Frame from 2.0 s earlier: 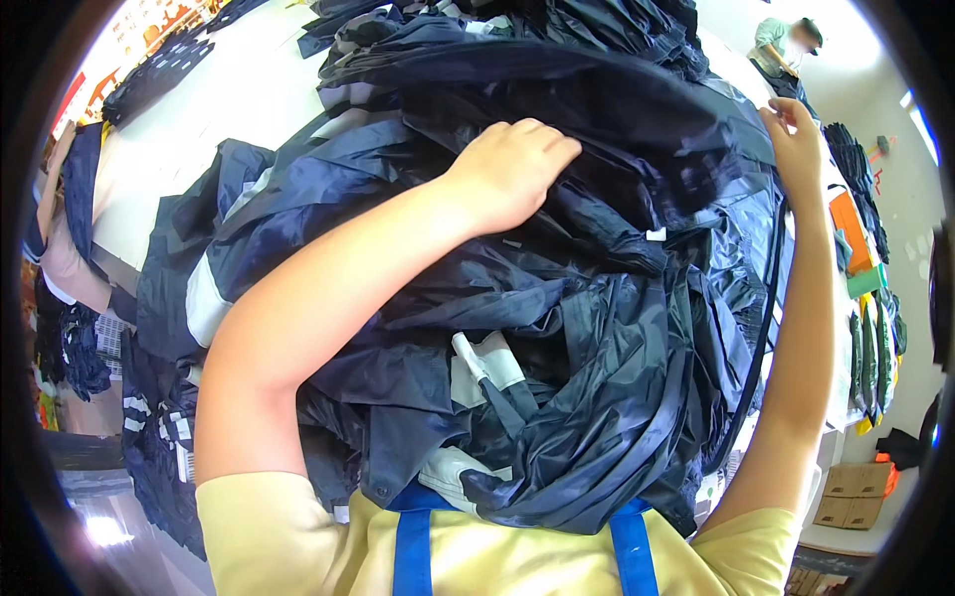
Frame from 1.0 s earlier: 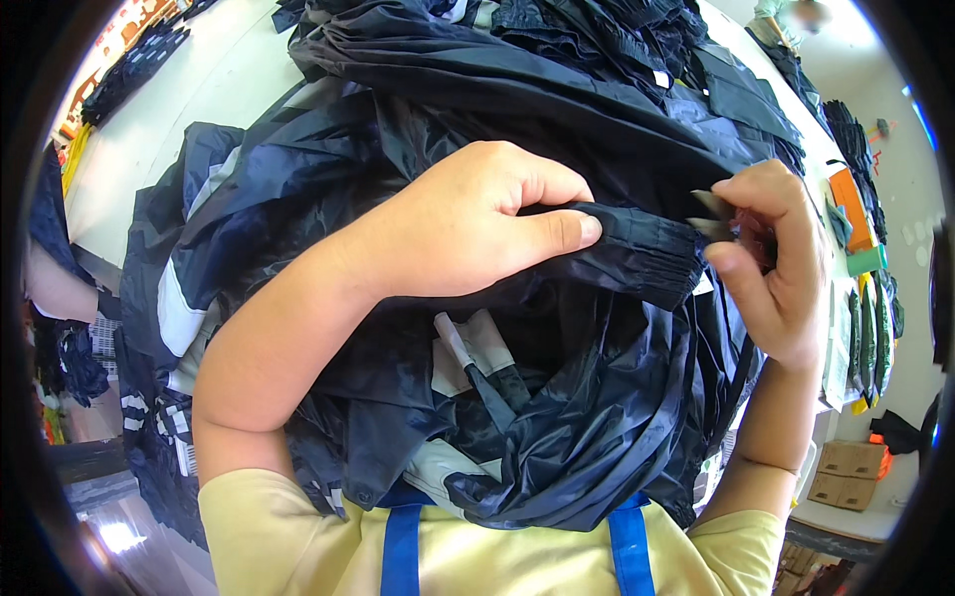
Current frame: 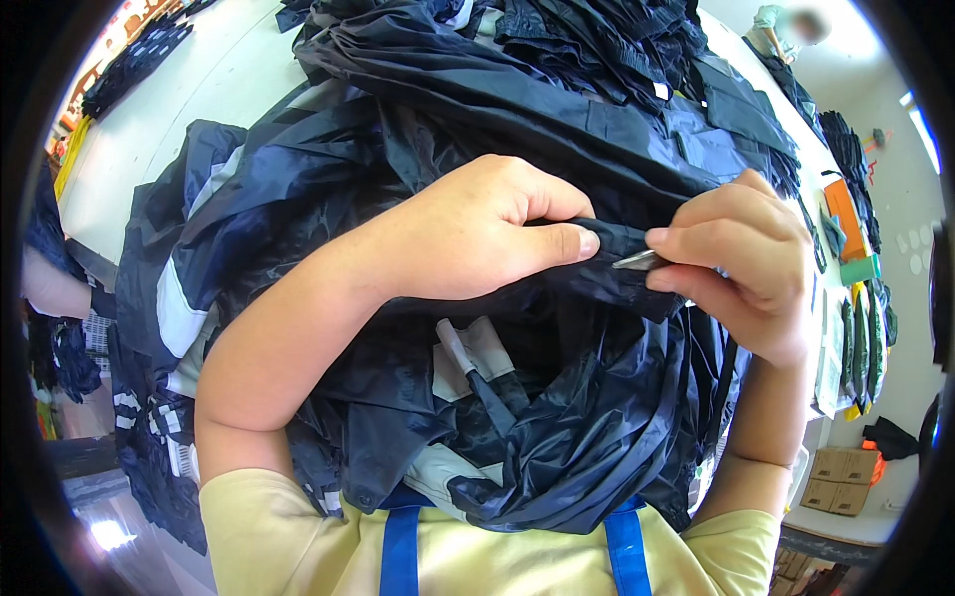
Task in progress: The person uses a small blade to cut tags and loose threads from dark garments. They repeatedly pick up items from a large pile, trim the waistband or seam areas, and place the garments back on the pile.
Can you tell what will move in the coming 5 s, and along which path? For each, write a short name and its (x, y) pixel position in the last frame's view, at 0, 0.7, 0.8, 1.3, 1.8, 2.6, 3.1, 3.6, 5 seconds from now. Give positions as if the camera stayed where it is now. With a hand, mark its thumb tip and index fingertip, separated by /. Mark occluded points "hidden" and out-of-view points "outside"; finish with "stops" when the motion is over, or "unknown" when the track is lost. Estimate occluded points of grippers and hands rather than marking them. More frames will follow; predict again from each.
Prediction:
thread snips: (651, 261) (841, 248) (822, 272) (654, 473) (746, 427) (547, 210) (645, 97) (543, 261) (742, 185)
navy rain pants with reflective stripes: (612, 201) (589, 161) (587, 167) (544, 209) (536, 192) (506, 172) (522, 197) (496, 217) (573, 262)
left hand: (595, 249)/(563, 262) (464, 129)/(474, 104) (456, 132)/(458, 123) (467, 193)/(441, 176) (490, 271)/(485, 171) (510, 284)/(511, 213) (481, 304)/(487, 239) (477, 200)/(484, 150) (589, 190)/(592, 133)
right hand: (658, 291)/(674, 238) (792, 238)/(792, 198) (781, 259)/(798, 230) (645, 433)/(630, 414) (699, 432)/(712, 392) (559, 233)/(551, 181) (607, 132)/(625, 76) (563, 256)/(532, 238) (696, 192)/(690, 188)

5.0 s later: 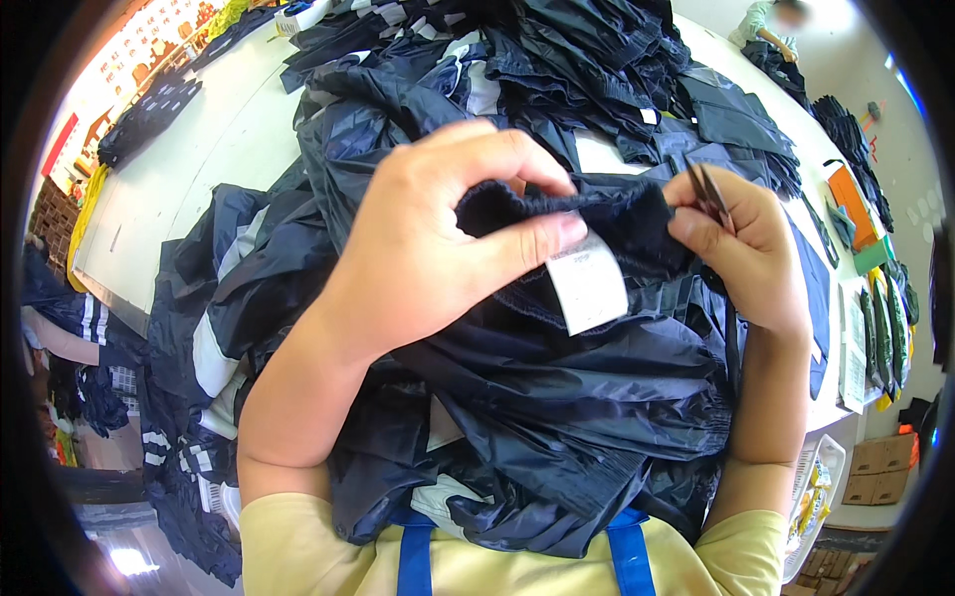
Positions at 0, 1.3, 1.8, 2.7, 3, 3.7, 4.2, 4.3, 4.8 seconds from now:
thread snips: (713, 206) (636, 271) (650, 273) (647, 268) (647, 273) (670, 272) (687, 265) (655, 282) (713, 291)
navy rain pants with reflective stripes: (552, 305) (555, 317) (566, 326) (571, 330) (573, 330) (574, 329) (583, 317) (577, 325) (589, 321)
left hand: (554, 240)/(552, 188) (567, 292)/(564, 211) (575, 307)/(576, 221) (572, 317)/(576, 238) (570, 315)/(575, 239) (583, 302)/(576, 234) (587, 281)/(577, 242) stops
right hand: (668, 222)/(664, 217) (633, 299)/(643, 252) (638, 296)/(656, 255) (639, 296)/(656, 252) (635, 296)/(653, 256) (653, 295)/(673, 258) (647, 299)/(675, 244) (618, 306)/(648, 251) (642, 298)/(667, 270)

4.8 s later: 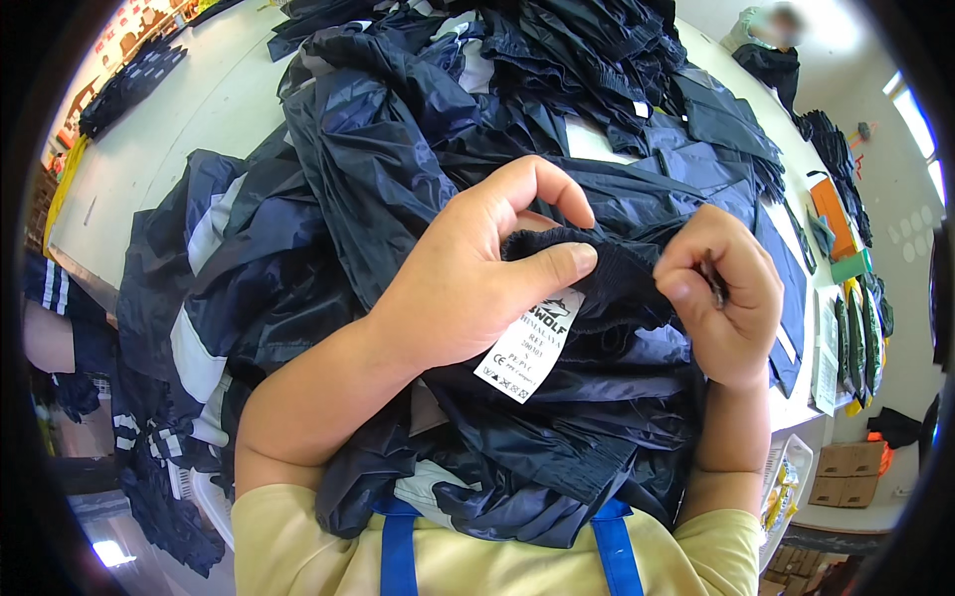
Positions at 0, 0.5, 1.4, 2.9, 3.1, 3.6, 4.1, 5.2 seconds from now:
thread snips: (713, 283) (673, 266) (662, 285) (652, 303) (668, 292) (665, 283) (674, 338) (691, 389)
navy rain pants with reflective stripes: (589, 305) (587, 308) (588, 311) (589, 311) (590, 311) (600, 320) (577, 259) (546, 267)
left hand: (590, 264)/(578, 223) (593, 268)/(579, 222) (593, 268)/(579, 222) (582, 267)/(577, 230) (592, 269)/(584, 234) (593, 297)/(586, 248) (561, 322)/(560, 345) (573, 400)/(563, 400)
right hand: (642, 286)/(669, 259) (657, 292)/(681, 247) (638, 311)/(669, 268) (634, 321)/(662, 287) (647, 314)/(676, 275) (641, 302)/(671, 265) (648, 381)/(660, 315) (609, 409)/(620, 359)

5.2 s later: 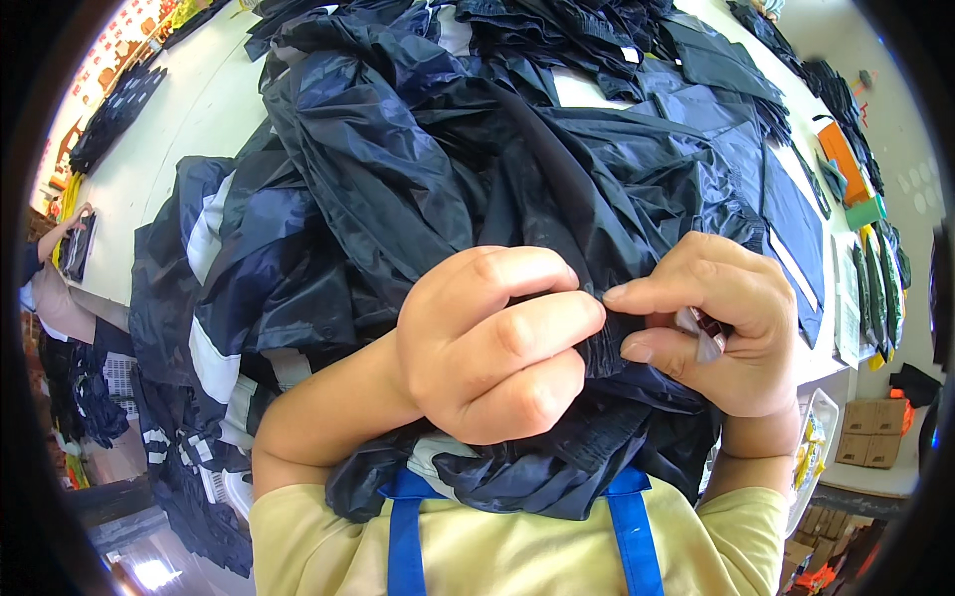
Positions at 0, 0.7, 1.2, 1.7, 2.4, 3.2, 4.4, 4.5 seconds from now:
thread snips: (704, 334) (744, 298) (681, 328) (629, 60) (670, 56) (590, 303) hidden hidden
navy rain pants with reflective stripes: (530, 209) (532, 212) (542, 206) (471, 209) (491, 204) (432, 192) (687, 267) (707, 277)
left hand: (575, 353)/(561, 353) (566, 347)/(553, 358) (561, 350)/(547, 353) (636, 386)/(641, 372) (423, 19)/outside (295, 131)/(275, 78) (627, 170)/(686, 121) (664, 208)/(722, 174)
right hand: (615, 361)/(622, 303) (748, 344)/(711, 254) (654, 370)/(682, 308) (598, 75)/(584, 83) (640, 59)/(597, 68) (587, 292)/(561, 262) (793, 244)/(782, 207) (793, 241)/(783, 203)

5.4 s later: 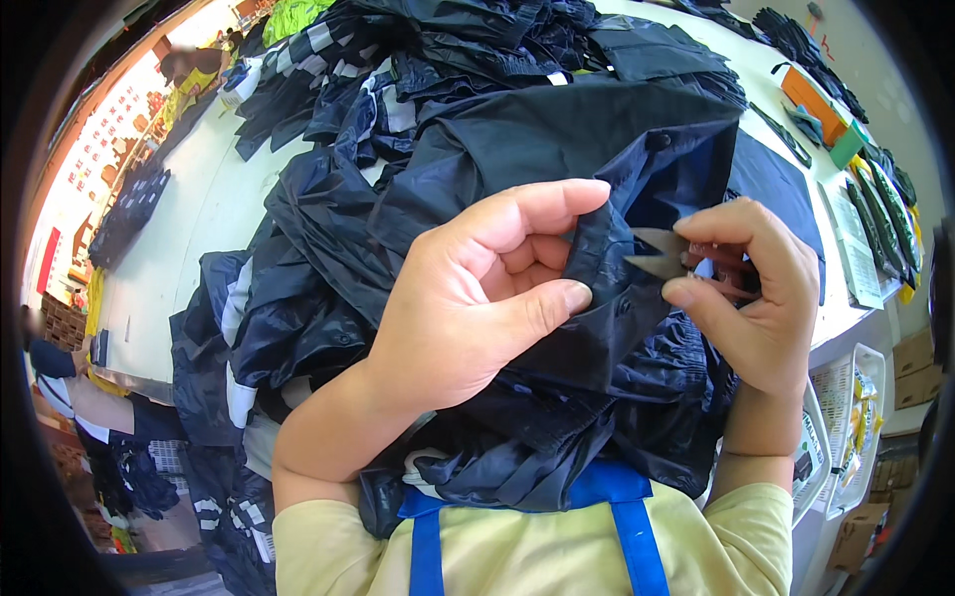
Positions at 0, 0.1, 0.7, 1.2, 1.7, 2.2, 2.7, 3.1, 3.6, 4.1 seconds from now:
thread snips: (686, 258) (672, 271) (642, 283) (712, 347) (702, 397) (733, 274) (635, 111) (592, 224) (553, 312) (552, 110)
navy rain pants with reflective stripes: (582, 223) (585, 233) (596, 245) (600, 249) (629, 238) (494, 269) (390, 244) (402, 247) (338, 285) (415, 248)
left hand: (582, 297)/(599, 199) (583, 297)/(601, 197) (588, 307)/(608, 204) (553, 308)/(570, 198) (553, 322)/(562, 193) (430, 113)/(420, 67) (317, 136)/(300, 112) (460, 298)/(479, 281) (289, 287)/(293, 263) (397, 219)/(399, 189)
right hand: (666, 295)/(692, 240) (660, 301)/(681, 250) (638, 310)/(658, 265) (702, 314)/(705, 303) (704, 340)/(713, 347) (701, 280)/(678, 244) (580, 102)/(533, 118) (407, 229)/(382, 150) (559, 325)/(529, 312) (464, 214)/(491, 63)

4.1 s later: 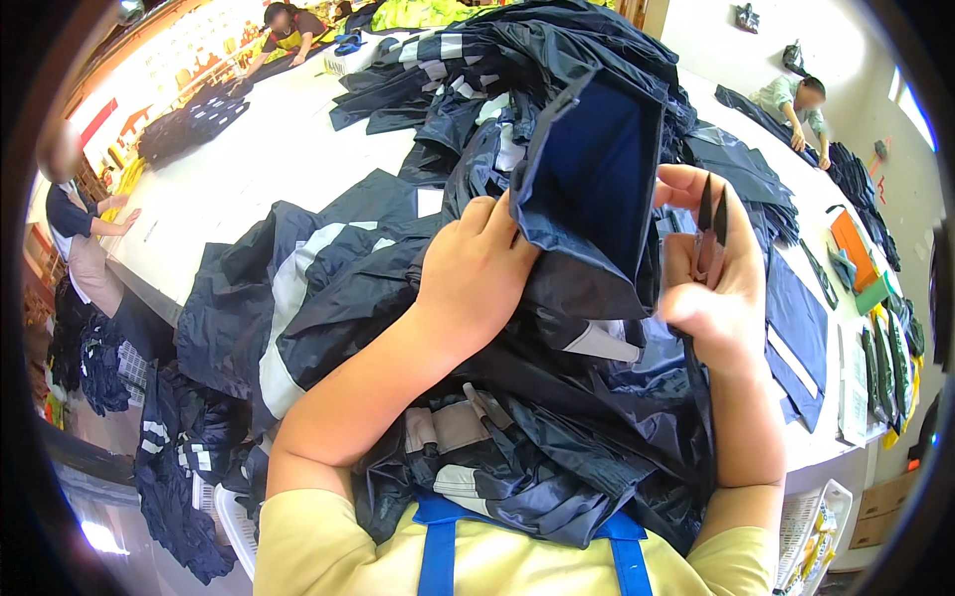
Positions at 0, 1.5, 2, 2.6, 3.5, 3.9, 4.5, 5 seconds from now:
thread snips: (710, 238) (651, 251) (494, 357) (631, 196) (759, 232) (698, 232) (751, 199) (733, 199)
navy rain pants with reflective stripes: (575, 298) (440, 275) (504, 387) (609, 363) stops
navy rain pants with reflective stripes: (489, 149) (489, 149) (475, 186) (571, 232) (560, 165) (575, 211) (643, 233) (627, 241)
left hand: (518, 258)/(529, 232) (206, 209)/(200, 187) (497, 137)/(453, 111) (579, 348)/(591, 341) (504, 183)/(505, 156) (524, 224)/(523, 205) (631, 176)/(666, 134) (619, 214)/(609, 207)
right hand: (638, 290)/(667, 175) (598, 253)/(620, 178) (479, 386)/(450, 323) (603, 210)/(604, 199) (675, 239)/(685, 205) (645, 214)/(675, 185) (713, 207)/(722, 178) (705, 201)/(709, 178)

